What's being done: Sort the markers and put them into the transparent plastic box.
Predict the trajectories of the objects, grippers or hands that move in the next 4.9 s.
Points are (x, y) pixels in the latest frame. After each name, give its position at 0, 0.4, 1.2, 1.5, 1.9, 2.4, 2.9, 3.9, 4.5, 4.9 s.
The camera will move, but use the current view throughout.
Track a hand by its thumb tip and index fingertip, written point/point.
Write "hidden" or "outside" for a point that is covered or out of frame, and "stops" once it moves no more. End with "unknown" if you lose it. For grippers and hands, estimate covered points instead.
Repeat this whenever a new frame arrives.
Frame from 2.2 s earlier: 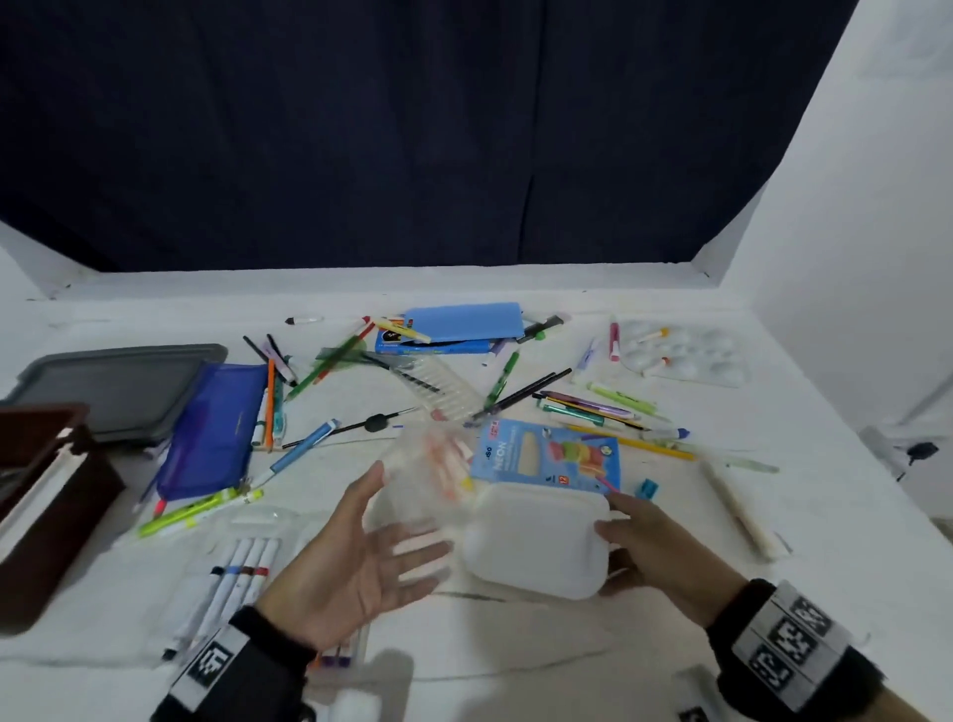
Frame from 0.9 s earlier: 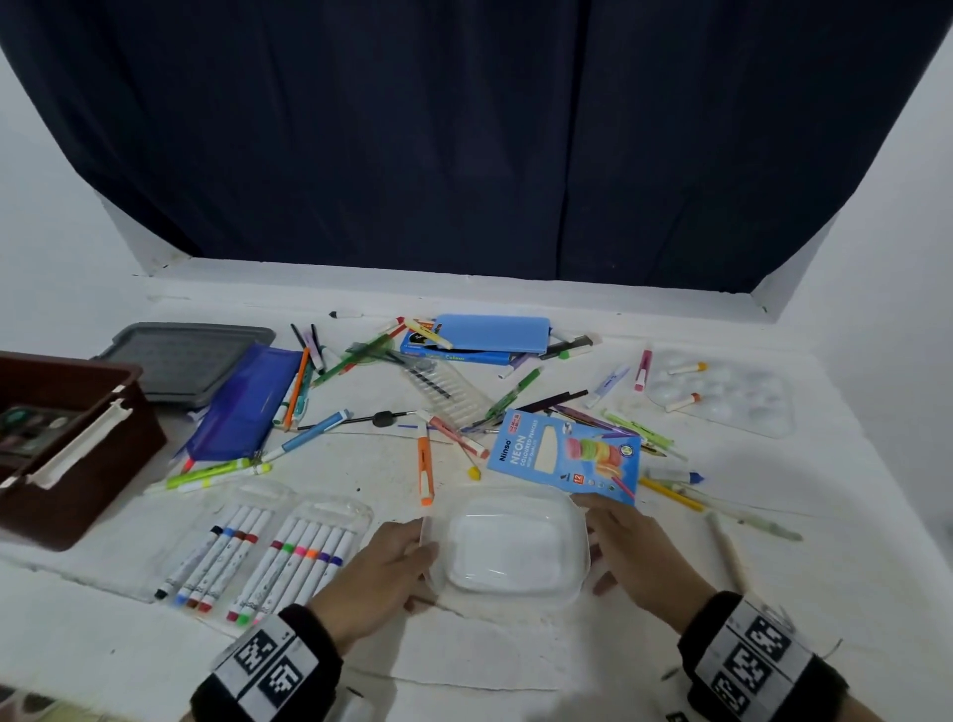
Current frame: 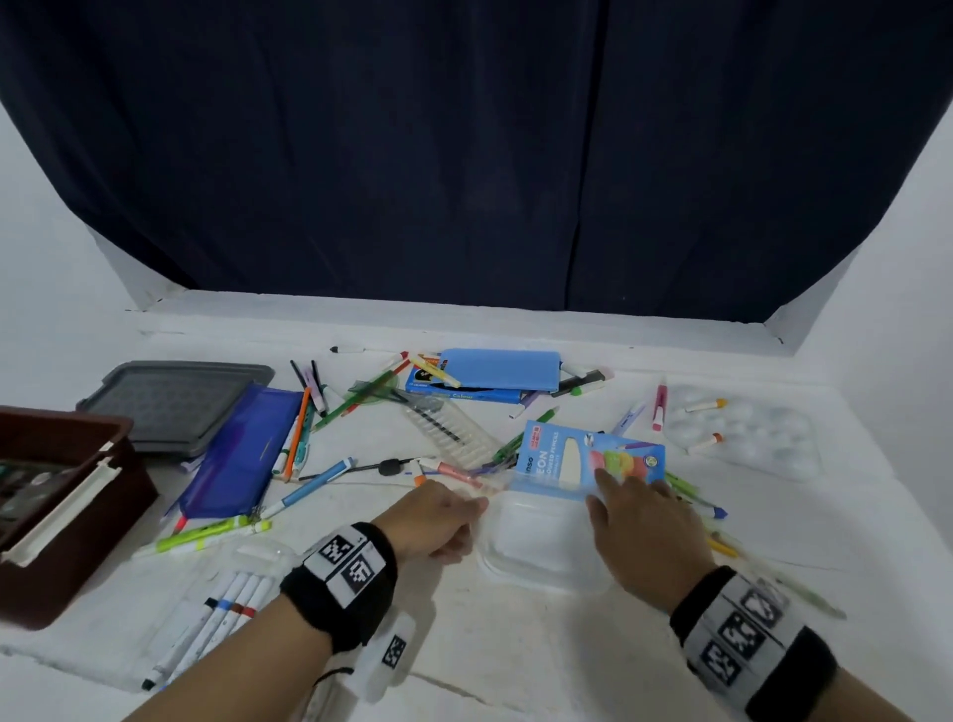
plain light blue flat box: (502, 369) (497, 366) (513, 355) (604, 343) (604, 397) (636, 406) stops
red and blue water colour box: (462, 392) (462, 392) (462, 392) (462, 392) (462, 392) (455, 399) (467, 338) (603, 714) (591, 706) (518, 642)
clear ridged plastic marker tray: (451, 430) (462, 430) (460, 434) (463, 440) (466, 447) (446, 453) (423, 393) outside outside outside
left hand: (481, 497)/(475, 533) (435, 424)/(453, 406) (447, 398)/(441, 367) (457, 404)/(451, 378) (452, 427)/(455, 397) (429, 459)/(443, 432) (373, 413)/(388, 390) (455, 685)/(474, 656) outside/(457, 666) outside/(464, 698)
right hand: (588, 495)/(598, 483) (521, 392)/(520, 386) (553, 363)/(540, 339) (647, 368)/(629, 340) (595, 388)/(601, 391) (484, 426)/(475, 375) (481, 379)/(488, 329) outside/(616, 655) outside/(578, 642) (529, 703)/(518, 605)

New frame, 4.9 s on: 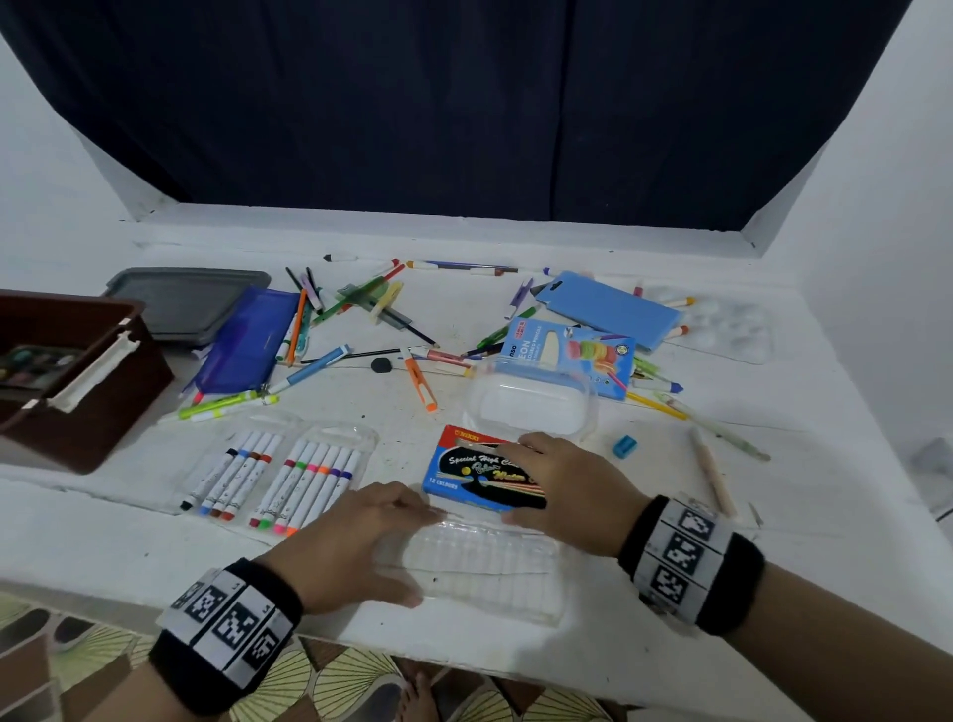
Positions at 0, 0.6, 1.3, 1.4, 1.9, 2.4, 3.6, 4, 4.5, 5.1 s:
red and blue water colour box: (491, 472) (489, 480) (446, 464) (446, 466) (445, 470) (454, 465) stops
clear ridged plastic marker tray: (476, 566) (475, 566) (464, 543) (466, 545) (468, 551) (443, 558) stops
white marker with green cap: hidden hidden hidden hidden hidden hidden (325, 298) (317, 253) (314, 204) (393, 467)
white marker with black cap: (343, 258) (343, 258) (343, 258) (343, 258) (343, 258) (343, 258) (341, 266) (359, 231) (425, 217) (461, 474)
left hand: (423, 601)/(447, 514) (421, 597)/(443, 517) (413, 571)/(421, 492) (412, 573)/(421, 492) (399, 527)/(408, 488) (346, 359)/(347, 361) (331, 298)/(332, 289) (327, 255)/(316, 252) (329, 216)/(333, 205) (402, 469)/(407, 447)
right hand: (499, 511)/(493, 446) (519, 505)/(517, 516) (482, 487)/(467, 489) (479, 487)/(465, 487) (454, 458)/(443, 452) (434, 333)/(426, 337) (347, 258)/(344, 262) (361, 225)/(352, 229) (409, 204)/(407, 195) (455, 456)/(460, 445)

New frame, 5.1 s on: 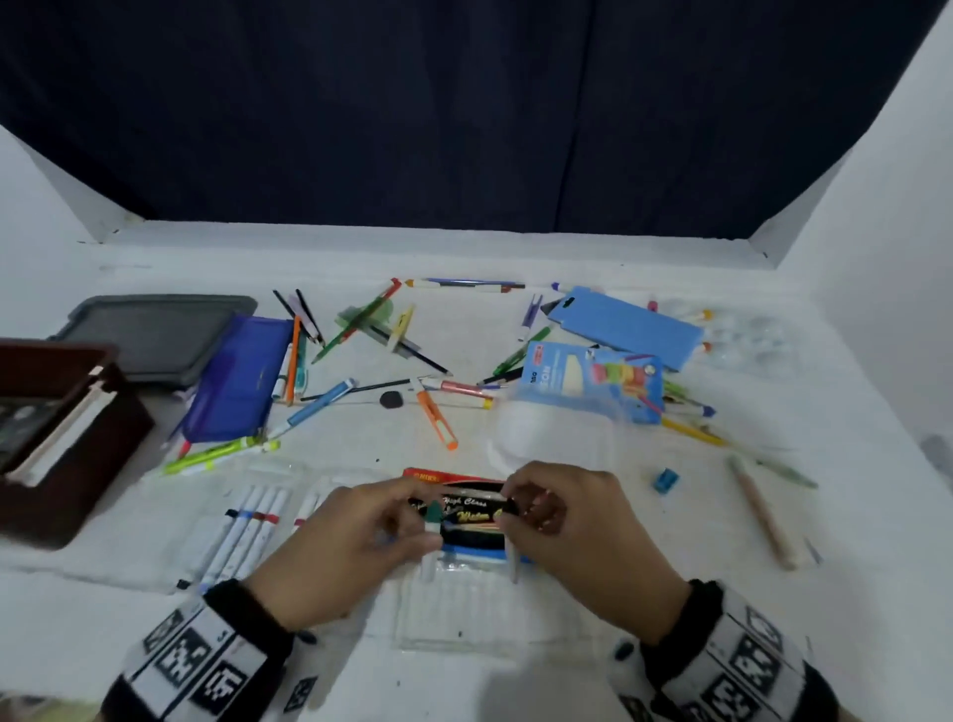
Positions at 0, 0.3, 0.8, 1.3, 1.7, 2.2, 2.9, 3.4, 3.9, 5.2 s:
white marker with green cap: (432, 539) (409, 600) (412, 606) (410, 603) (399, 596) (400, 609) (398, 605) hidden hidden (402, 609)
white marker with black cap: (509, 542) (457, 603) (426, 609) (423, 606) (422, 607) (413, 612) (413, 609) hidden hidden (418, 611)
white marker with blue cap: (692, 406) (692, 406) (692, 406) (692, 406) (692, 406) (692, 406) (692, 406) (692, 406) (683, 411) (474, 570)
left hand: (442, 541)/(446, 514) (432, 598)/(425, 572) (418, 606)/(431, 547) (419, 640)/(429, 549) (396, 618)/(421, 570) (403, 622)/(421, 565) (402, 623)/(420, 563) (447, 617)/(467, 584) (502, 606)/(498, 587) (409, 650)/(415, 575)
right hand: (502, 523)/(508, 511) (446, 577)/(461, 572) (418, 601)/(425, 561) (407, 617)/(418, 565) (418, 607)/(421, 567) (397, 616)/(409, 572) (398, 631)/(419, 579) (580, 496)/(576, 498) (701, 412)/(694, 400) (466, 575)/(467, 586)

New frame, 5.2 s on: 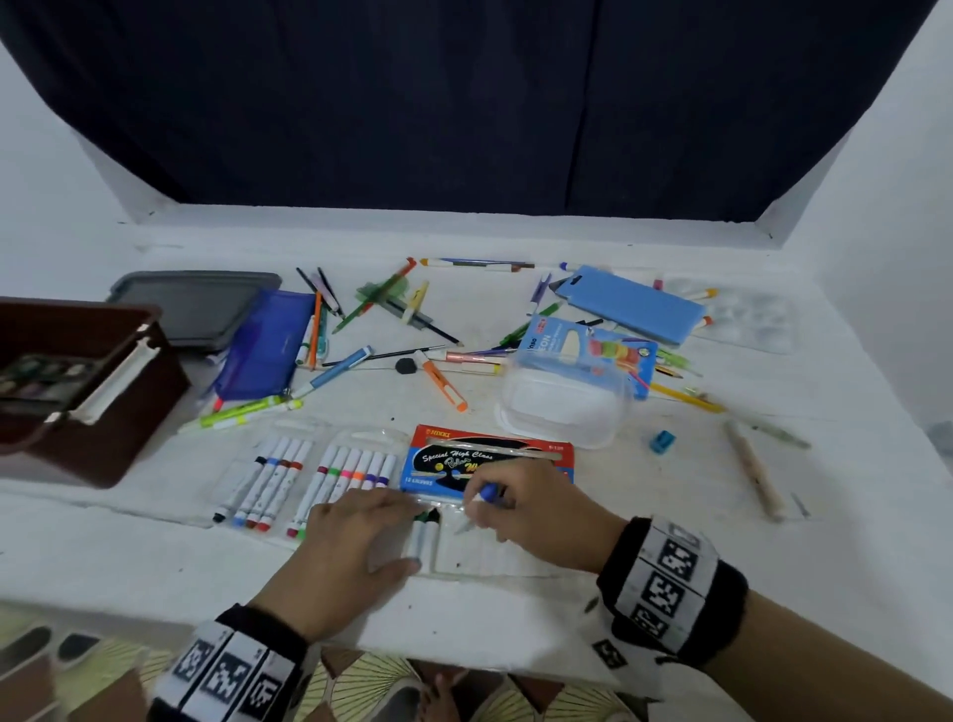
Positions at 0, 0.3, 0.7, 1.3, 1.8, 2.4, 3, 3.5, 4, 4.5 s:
white marker with blue cap: (479, 503) (448, 532) (440, 551) (443, 544) (449, 541) (449, 541) (449, 541) hidden hidden hidden
white marker with yellow ends: (270, 411) (270, 411) (270, 411) (270, 411) (270, 411) (270, 411) (264, 414) (286, 356) (366, 304) (343, 327)
white marker with dark green ends: (304, 342) (304, 342) (304, 342) (304, 342) (304, 342) (304, 342) (304, 342) (304, 342) (307, 335) (298, 320)
left hand: (420, 568)/(426, 510) (422, 569)/(427, 508) (424, 572)/(421, 508) (339, 515)/(353, 492) (234, 502)/(244, 482) (240, 494)/(258, 458) (209, 460)/(232, 439) (218, 321)/(227, 319) (301, 348)/(297, 334) (292, 323)/(277, 321)
right hand: (472, 504)/(473, 514) (436, 525)/(442, 514) (422, 543)/(442, 518) (427, 545)/(439, 509) (312, 469)/(319, 433) (294, 472)/(302, 424) (281, 393)/(279, 401) (302, 356)/(308, 357) (345, 335)/(368, 280) (336, 336)/(348, 287)

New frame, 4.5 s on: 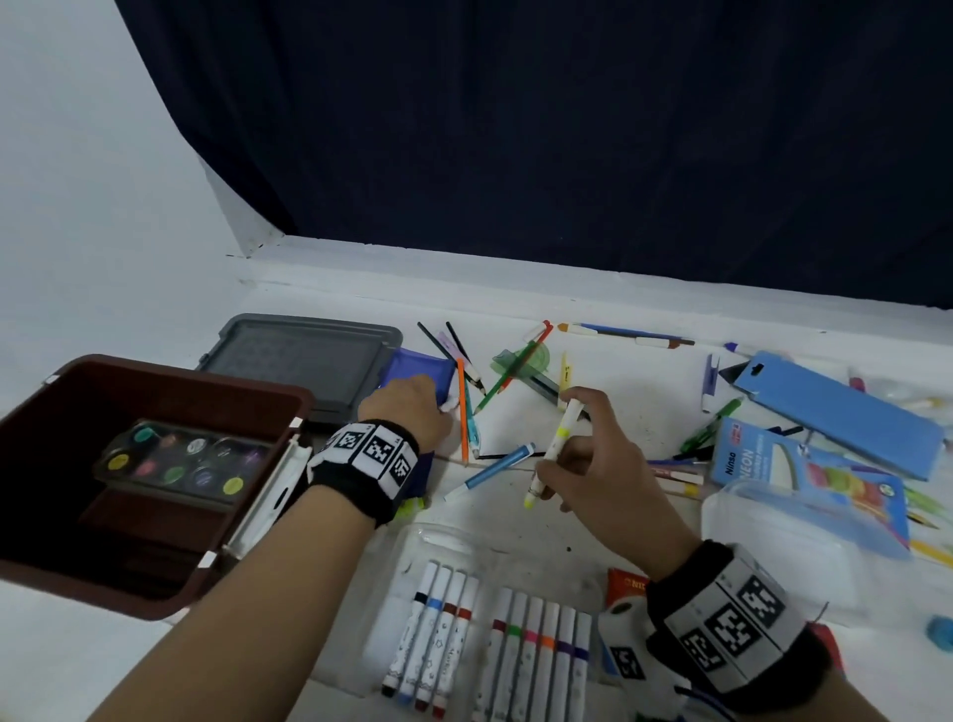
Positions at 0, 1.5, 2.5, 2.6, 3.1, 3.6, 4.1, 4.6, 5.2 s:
clear hinged case of markers: (476, 643) (465, 652) (462, 649) (467, 653) (473, 647) (438, 604) stops
white marker with yellow ends: (552, 453) (382, 628) (370, 635) (370, 635) (370, 635) hidden hidden hidden hidden
white marker with dark green ends: (448, 403) (368, 630) (355, 631) (355, 631) (355, 631) hidden hidden hidden hidden
left hand: (444, 410)/(423, 402) (393, 593)/(405, 534) (376, 634)/(390, 562) (372, 643)/(377, 582) (366, 644)/(343, 632) (401, 562)/(423, 528) (414, 644)/(438, 564) (416, 657)/(446, 564) (412, 661)/(441, 570)
right hand: (538, 460)/(554, 397) (385, 616)/(411, 542) (409, 617)/(426, 552) (458, 622)/(470, 553) (518, 652)/(518, 546) (476, 604)/(512, 570) (502, 612)/(500, 547) (485, 649)/(467, 540) (462, 667)/(460, 526)

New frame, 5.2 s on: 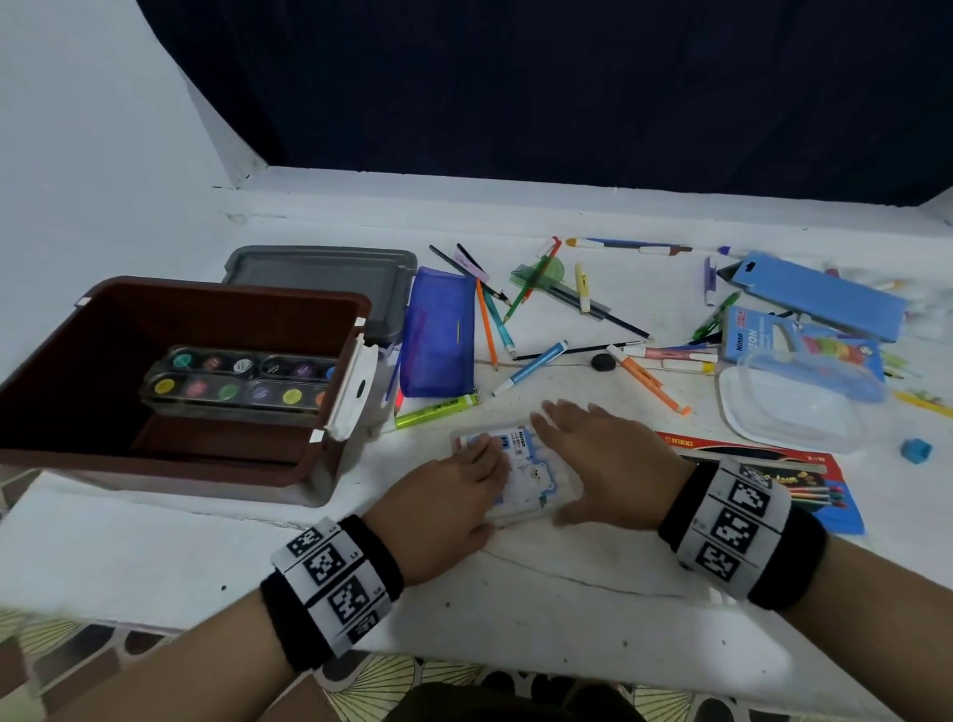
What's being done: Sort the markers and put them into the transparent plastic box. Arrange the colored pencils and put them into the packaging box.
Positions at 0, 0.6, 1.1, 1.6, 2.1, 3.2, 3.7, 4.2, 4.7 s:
clear hinged case of markers: (517, 472) (528, 426) (358, 360) (252, 368) (265, 376) stops
orange highlighter: (651, 383) (651, 383) (651, 383) (651, 383) (651, 383) (651, 383) (651, 383) (670, 395) (672, 370)
left hand: (501, 517)/(511, 445) (505, 454)/(493, 379) (218, 366)/(230, 331) (119, 348)/(144, 330) (132, 383)/(158, 356) (498, 415)/(501, 406) (674, 383)/(672, 377) (669, 387)/(681, 377) (695, 366)/(685, 360)
right hand: (546, 516)/(523, 406) (548, 493)/(535, 369) (370, 433)/(373, 285) (227, 413)/(265, 332) (253, 416)/(264, 345) (603, 411)/(598, 393) (776, 363)/(762, 353) (719, 336)/(705, 343) (700, 353)/(701, 348)

